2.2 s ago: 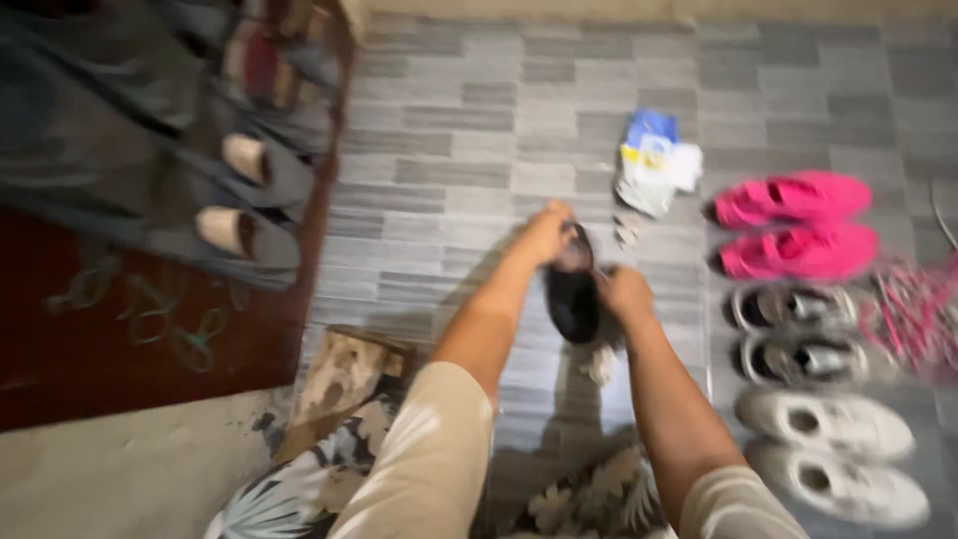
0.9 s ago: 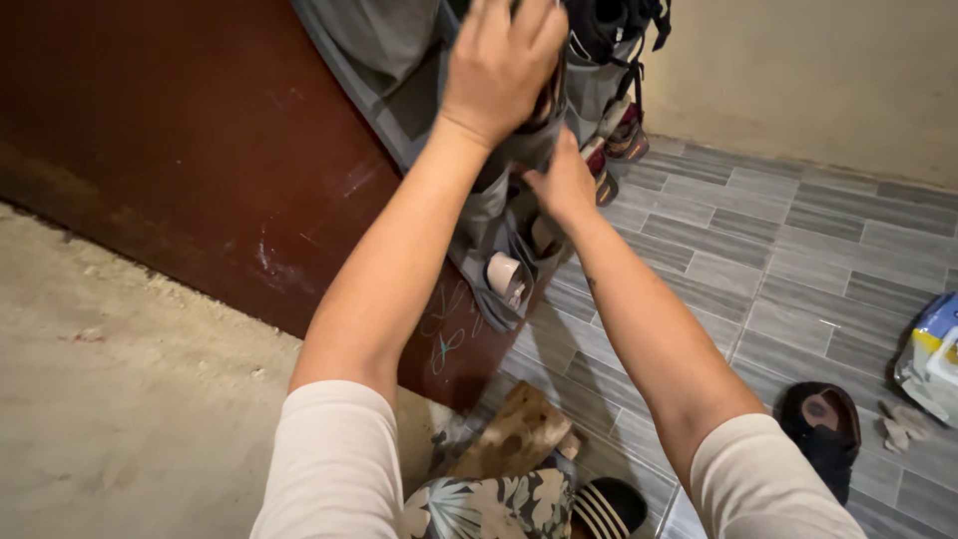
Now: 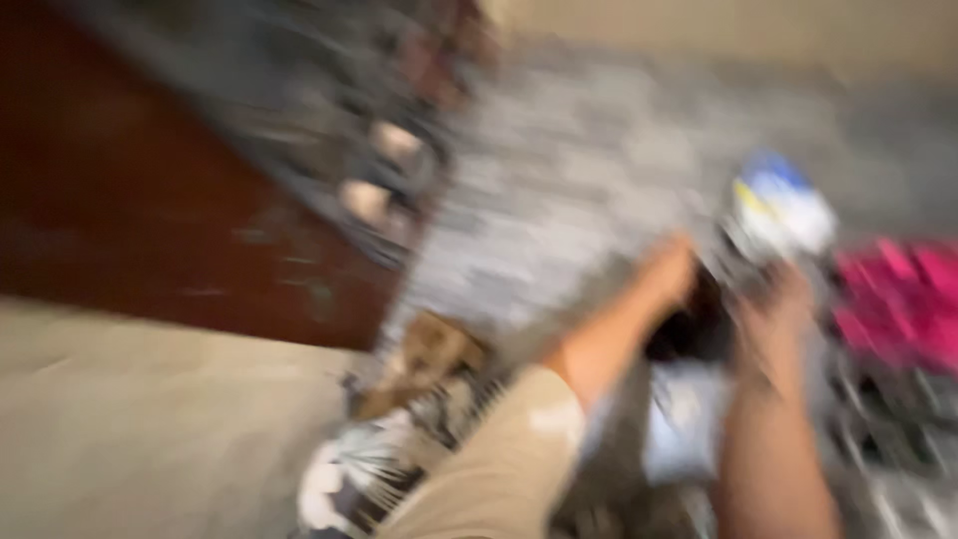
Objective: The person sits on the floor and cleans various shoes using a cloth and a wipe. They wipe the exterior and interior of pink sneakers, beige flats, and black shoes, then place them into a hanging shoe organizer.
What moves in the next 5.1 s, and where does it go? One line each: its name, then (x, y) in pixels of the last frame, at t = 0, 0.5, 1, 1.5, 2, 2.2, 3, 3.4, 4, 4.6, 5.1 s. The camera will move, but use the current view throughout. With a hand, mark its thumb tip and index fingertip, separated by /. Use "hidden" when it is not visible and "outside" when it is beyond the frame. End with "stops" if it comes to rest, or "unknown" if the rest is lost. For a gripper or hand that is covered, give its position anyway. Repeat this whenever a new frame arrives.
black strap shoe: (692, 311) (720, 322) (720, 322) (720, 322) (720, 322) (720, 322) (720, 322) (720, 322) (760, 345) outside outside
gray cloth: (744, 274) (680, 237) outside outside (454, 88) (337, 105) (288, 28) (547, 222) (804, 440) outside outside
left hand: (691, 267)/(689, 247) (641, 148)/(653, 131) (341, 18)/(315, 8) (322, 7)/(303, 5) (330, 110)/(290, 75) (286, 94)/(282, 80) (402, 175)/(383, 125) (533, 198)/(526, 168) (701, 333)/(720, 318) outside outside
right hand: (793, 264)/(775, 252) (701, 227)/(697, 217) (384, 60)/(390, 3) (405, 95)/(404, 33) (419, 124)/(430, 81) (359, 172)/(335, 139) (303, 97)/(285, 53) (601, 225)/(589, 210) (857, 462)/(836, 439) outside outside

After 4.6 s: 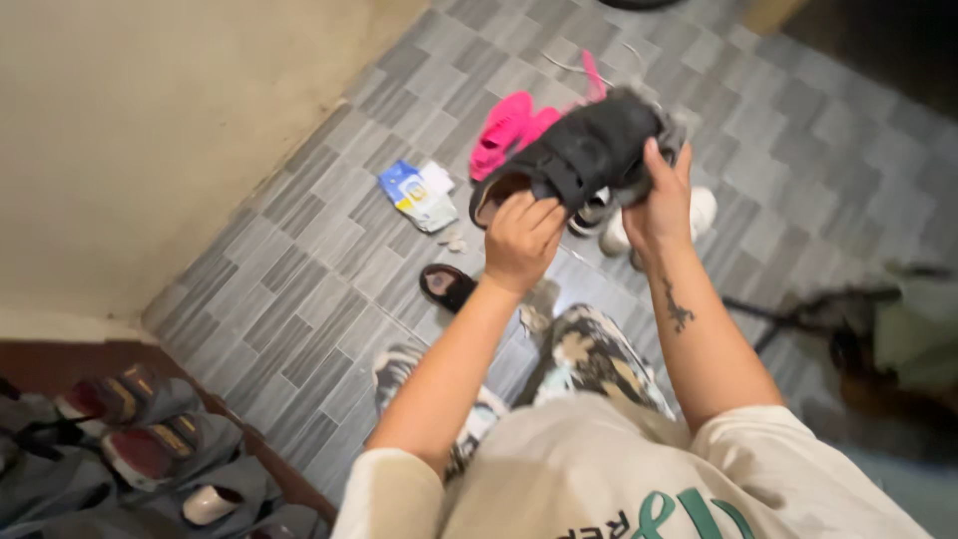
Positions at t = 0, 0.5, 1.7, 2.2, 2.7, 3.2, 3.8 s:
black strap shoe: (572, 156) (598, 158) (545, 144) (564, 93) (529, 16) outside (534, 15)
gray cloth: (659, 147) (687, 156) (582, 112) (612, 96) (593, 83) (640, 4) (617, 2)
left hand: (557, 226)/(557, 212) (571, 212)/(558, 195) (559, 182)/(558, 180) (592, 145)/(581, 144) (517, 121)/(521, 21) (500, 40)/(515, 22) (500, 95)/(503, 94)
right hand: (650, 150)/(660, 130) (663, 152)/(689, 134) (565, 170)/(547, 137) (604, 142)/(605, 83) (568, 121)/(579, 32) (604, 84)/outside (625, 81)/(589, 45)

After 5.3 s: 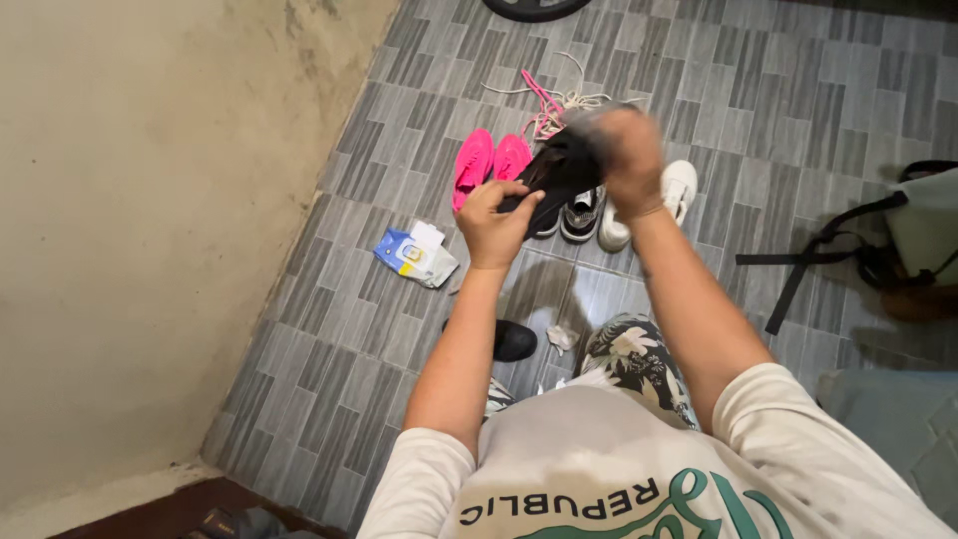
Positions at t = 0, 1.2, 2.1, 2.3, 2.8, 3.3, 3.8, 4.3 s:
black strap shoe: (554, 172) (561, 158) (575, 125) (565, 131) (552, 158) (555, 177) (557, 189) (586, 185)
gray cloth: (593, 132) (570, 130) (537, 162) (521, 180) (562, 120) (561, 170) (547, 215) (630, 148)
left hand: (535, 191)/(520, 187) (497, 156)/(509, 158) (491, 159)/(508, 162) (485, 160)/(501, 162) (492, 168)/(505, 169) (497, 181)/(509, 186) (507, 199)/(516, 208) (526, 196)/(531, 202)
right hand: (610, 140)/(601, 121) (573, 166)/(560, 155) (542, 203)/(543, 177) (548, 203)/(535, 194) (599, 147)/(584, 109) (576, 182)/(565, 165) (565, 226)/(550, 209) (657, 160)/(643, 135)

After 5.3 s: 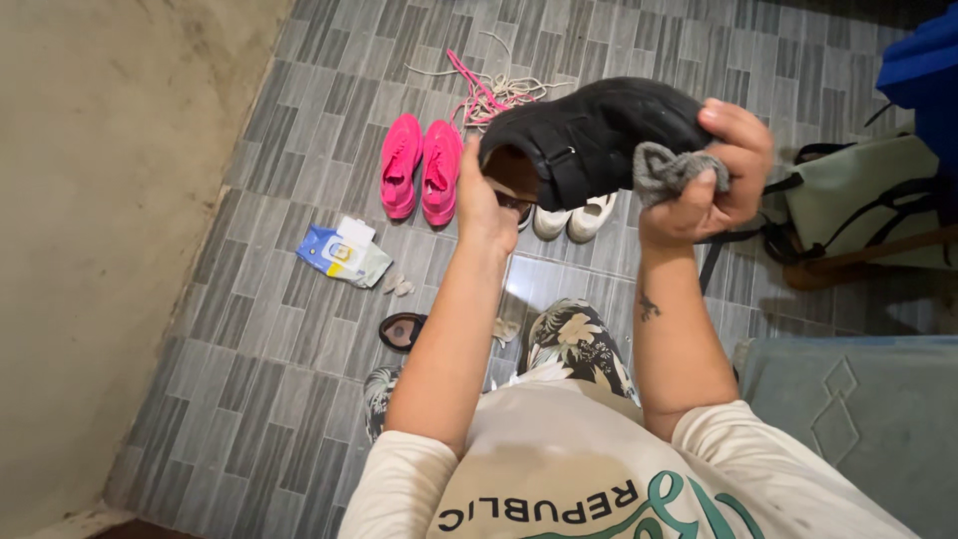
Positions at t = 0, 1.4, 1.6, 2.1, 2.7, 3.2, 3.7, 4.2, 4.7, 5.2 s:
black strap shoe: (591, 142) (512, 156) (537, 159) (561, 139) (504, 130) (505, 135) (523, 146) (506, 179) (519, 185) (497, 196)
gray cloth: (674, 171) (535, 144) (634, 122) (722, 97) (644, 146) (616, 116) (559, 133) (573, 135) (613, 102) (557, 150)
left hand: (471, 142)/(503, 134) (450, 178)/(457, 172) (470, 167)/(465, 162) (606, 216)/(604, 151) (492, 167)/(481, 115) (507, 177)/(450, 131) (533, 193)/(496, 132) (511, 205)/(501, 151) (507, 207)/(502, 163) (510, 205)/(503, 159)
right hand: (701, 170)/(698, 160) (523, 163)/(564, 123) (612, 118)/(663, 99) (702, 81)/(732, 86) (650, 142)/(653, 125) (595, 109)/(610, 98) (562, 127)/(577, 117) (585, 139)/(582, 123) (595, 103)/(601, 94) (555, 145)/(569, 133)

